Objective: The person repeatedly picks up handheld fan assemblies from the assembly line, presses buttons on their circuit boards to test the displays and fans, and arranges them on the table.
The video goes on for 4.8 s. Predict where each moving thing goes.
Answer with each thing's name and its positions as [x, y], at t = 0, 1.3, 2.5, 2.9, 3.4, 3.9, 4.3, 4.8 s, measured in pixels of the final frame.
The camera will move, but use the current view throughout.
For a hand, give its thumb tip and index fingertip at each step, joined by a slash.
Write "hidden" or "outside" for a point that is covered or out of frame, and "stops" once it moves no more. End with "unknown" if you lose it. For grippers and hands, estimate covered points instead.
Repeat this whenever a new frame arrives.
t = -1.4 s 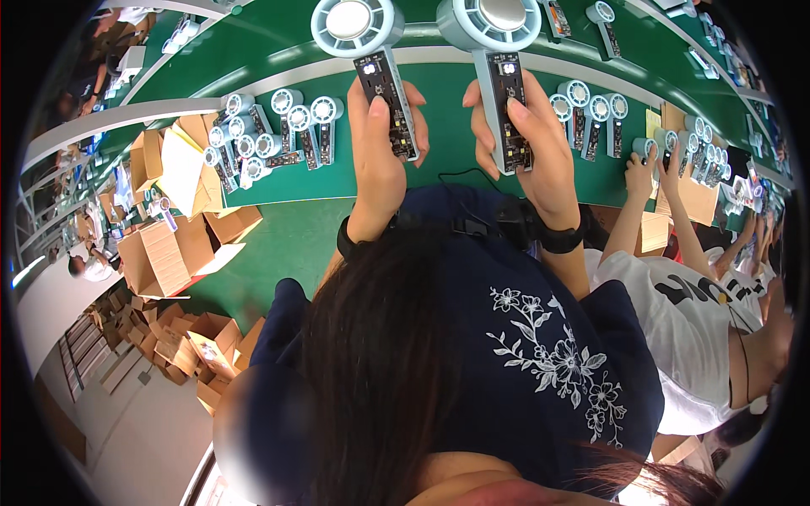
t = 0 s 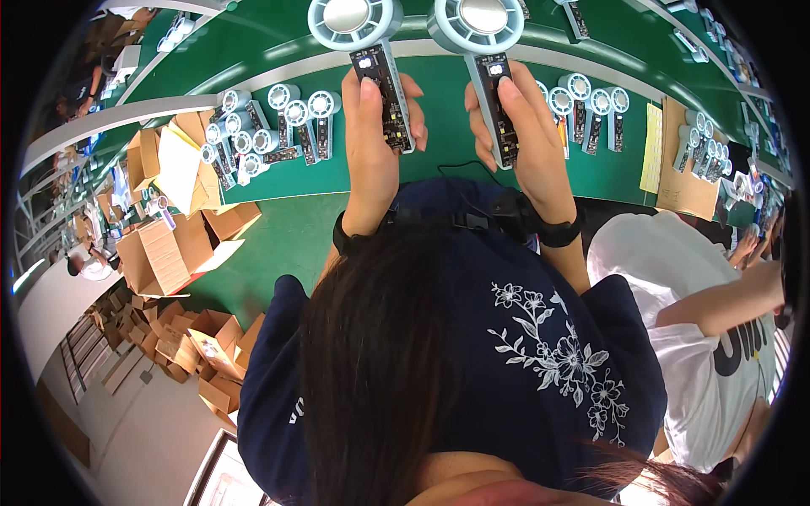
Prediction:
light blue handheld fan assembly: [371, 61] [460, 77] [472, 93] stops
light blue handheld fan assembly: [489, 66] [636, 128] [633, 122] stops
light blue handheld fan assembly: outside outside outside outside outside [371, 29] [347, 51] [347, 57]
light blue handheld fan assembly: [572, 15] [572, 15] [572, 15] outside outside [500, 4] [391, 29] [368, 77]
left hand: [364, 83]/[390, 74] [447, 81]/[449, 92] [425, 3]/[404, 6] [415, 4]/[398, 11] [387, 24]/[395, 27] [384, 70]/[388, 50] [370, 85]/[375, 68] [371, 91]/[368, 59]
right hand: [509, 82]/[476, 78] [632, 130]/[628, 132] [545, 29]/[557, 24] [473, 15]/[495, 11] [527, 50]/[502, 65] [516, 73]/[489, 51] [505, 86]/[471, 55] [498, 94]/[467, 59]

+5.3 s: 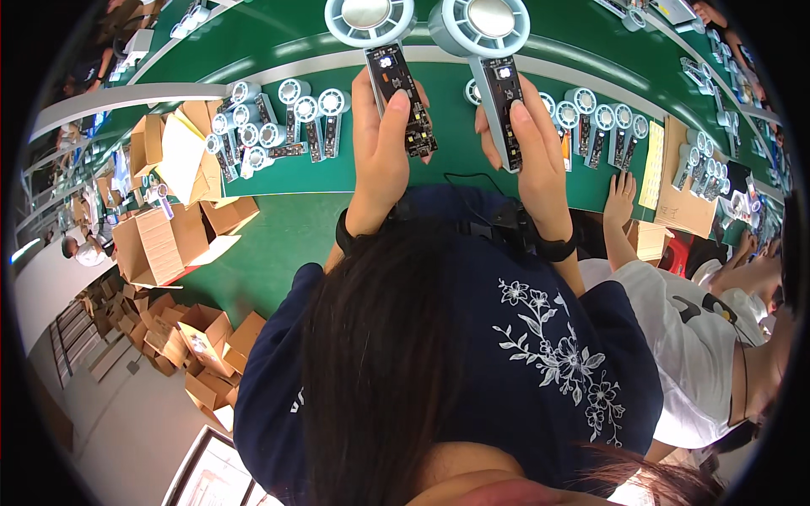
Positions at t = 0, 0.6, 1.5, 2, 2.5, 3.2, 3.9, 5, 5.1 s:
light blue handheld fan assembly: [383, 57] [402, 58] [393, 60] [399, 67] [399, 68] [402, 63] [435, 52] [457, 101] [457, 101]
light blue handheld fan assembly: [495, 66] [503, 62] [492, 63] [493, 75] [503, 80] [524, 80] [568, 86] [640, 161] [644, 156]
left hand: [400, 91]/[398, 63] [408, 92]/[408, 65] [406, 91]/[405, 68] [405, 93]/[408, 70] [405, 89]/[401, 70] [411, 87]/[406, 67] [431, 79]/[428, 61] [442, 122]/[429, 122] [433, 83]/[431, 81]
right hand: [519, 104]/[485, 77] [521, 97]/[495, 72] [512, 100]/[491, 75] [514, 95]/[487, 83] [513, 95]/[498, 78] [532, 97]/[526, 76] [566, 108]/[565, 84] [626, 167]/[634, 172] [639, 153]/[649, 156]

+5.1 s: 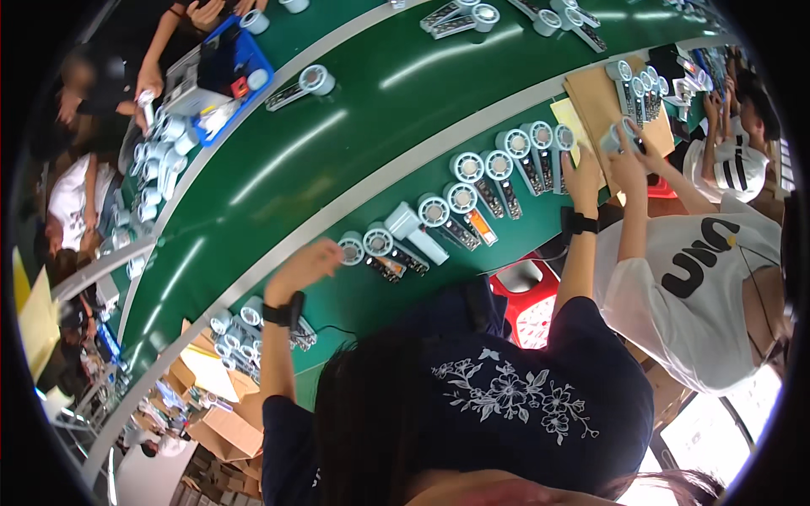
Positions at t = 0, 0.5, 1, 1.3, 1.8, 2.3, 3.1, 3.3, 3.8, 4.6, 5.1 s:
light blue handheld fan assembly: [302, 86] [288, 101] [301, 148] [321, 179] [330, 207] [262, 301] [275, 381] [277, 381] [275, 388] [275, 385] [276, 373]
light blue handheld fan assembly: [535, 15] [535, 15] [525, 24] [502, 51] [492, 57] [418, 111] [330, 338] [327, 342] [325, 349] [331, 341] [328, 331]
left hand: [337, 257]/[334, 249] [280, 122]/[272, 102] [309, 177]/[309, 175] [333, 211]/[331, 208] [322, 229]/[341, 223] [274, 307]/[291, 287] [297, 374]/[287, 343] [299, 377]/[281, 345] [299, 381]/[286, 350] [295, 377]/[290, 347] [297, 367]/[293, 339]
right hand: [560, 147]/[571, 139] [512, 33]/[536, 17] [519, 27]/[539, 18] [513, 52]/[513, 34] [463, 55]/[480, 70] [416, 122]/[409, 127] [359, 351]/[347, 346] [358, 356]/[343, 347] [356, 364]/[337, 349] [359, 356]/[346, 347] [356, 345]/[346, 336]

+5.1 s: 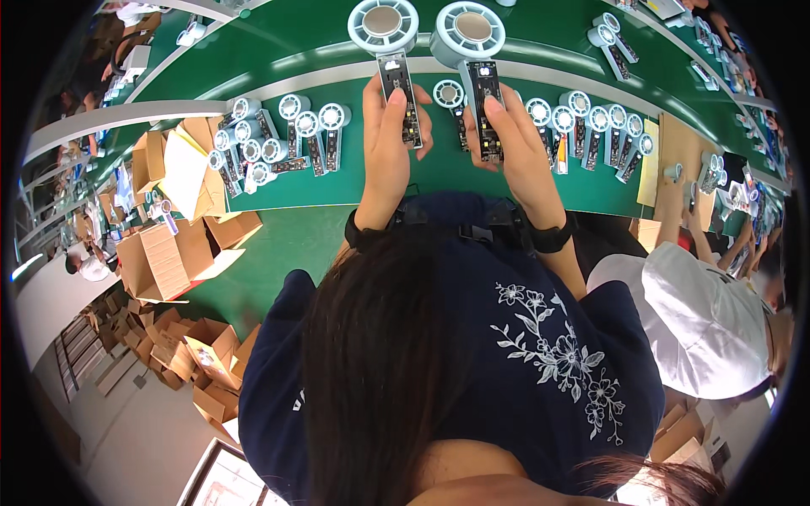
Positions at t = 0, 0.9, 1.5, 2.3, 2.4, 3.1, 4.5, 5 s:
light blue handheld fan assembly: [391, 59] [393, 67] [408, 77] [491, 43] [485, 41] [405, 107] [439, 118] [439, 118]
light blue handheld fan assembly: [478, 66] [489, 70] [500, 86] [638, 174] [641, 178] [642, 154] [652, 159] [652, 159]
light blue handheld fan assembly: hidden hidden hidden [573, 33] [573, 33] [573, 33] [491, 2] [479, 4]
light blue handheld fan assembly: hidden hidden hidden hidden hidden [531, 9] [501, 6] [523, 47]
left hand: [390, 94]/[401, 76] [394, 96]/[404, 78] [409, 96]/[410, 78] [487, 51]/[482, 50] [478, 49]/[474, 48] [398, 115]/[403, 125] [490, 35]/[482, 42] [434, 56]/[448, 52]
right hand: [494, 95]/[470, 97] [505, 100]/[477, 104] [505, 111]/[496, 96] [639, 181]/[623, 184] [641, 182]/[625, 185] [643, 155]/[636, 158] [505, 30]/[510, 27] [541, 73]/[518, 76]

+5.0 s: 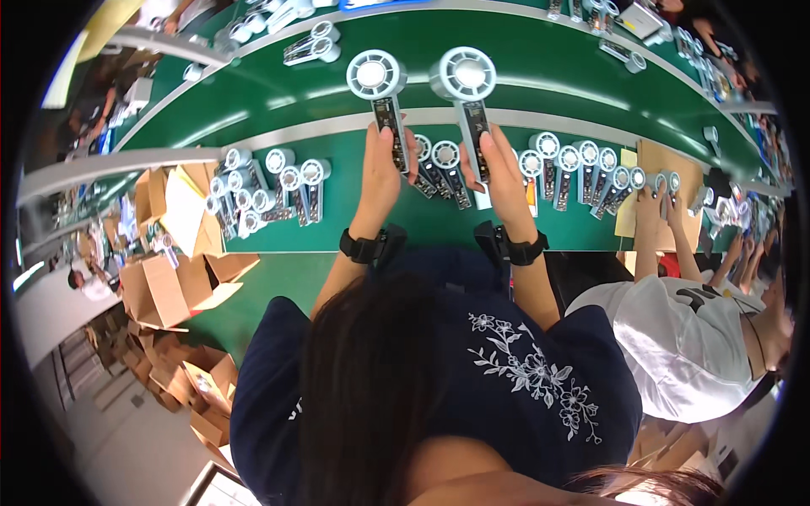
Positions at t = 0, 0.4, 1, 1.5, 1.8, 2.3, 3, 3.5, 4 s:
light blue handheld fan assembly: [383, 104] [300, 207] [243, 237] [256, 211] [271, 203] [257, 218] [266, 210] [272, 212] [273, 213]
light blue handheld fan assembly: [470, 106] [459, 120] [405, 135] [418, 127] [439, 131] [416, 131] [424, 126] stops
left hand: [386, 126]/[402, 117] [343, 167]/[357, 143] [319, 181]/[330, 165] [324, 165]/[329, 147] [336, 165]/[343, 150] stops
right hand: [485, 133]/[465, 137] [470, 161]/[449, 158] [416, 175]/[401, 167] [429, 165]/[414, 160] [440, 171]/[424, 164] [426, 170]/[412, 158] [436, 163]/[418, 159] [436, 162]/[420, 162] [443, 159]/[425, 161]

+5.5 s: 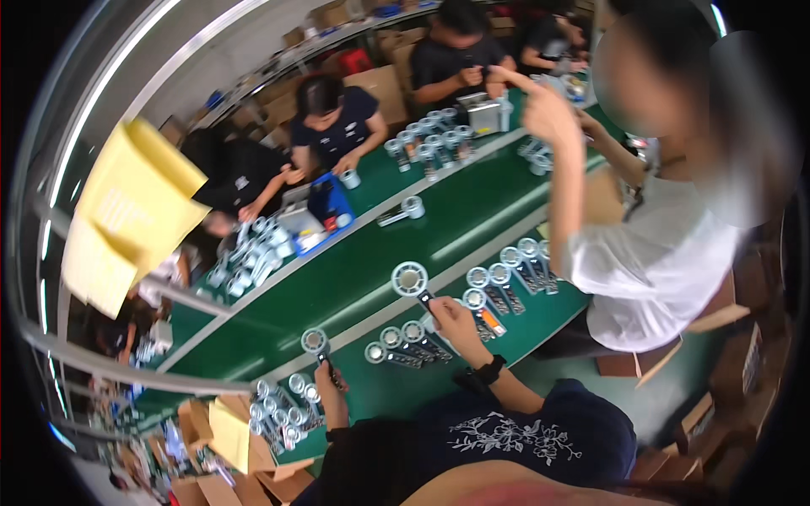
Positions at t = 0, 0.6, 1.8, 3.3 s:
light blue handheld fan assembly: [321, 357] [358, 326] [369, 376] [381, 355]
light blue handheld fan assembly: [423, 299] [528, 271] hidden [502, 176]
left hand: [322, 362]/[330, 368] [358, 335]/[363, 340] [379, 379]/[372, 384] [393, 355]/[394, 361]
right hand: [433, 301]/[431, 310] [533, 279]/[527, 283] [560, 261]/[560, 268] [502, 202]/[504, 205]

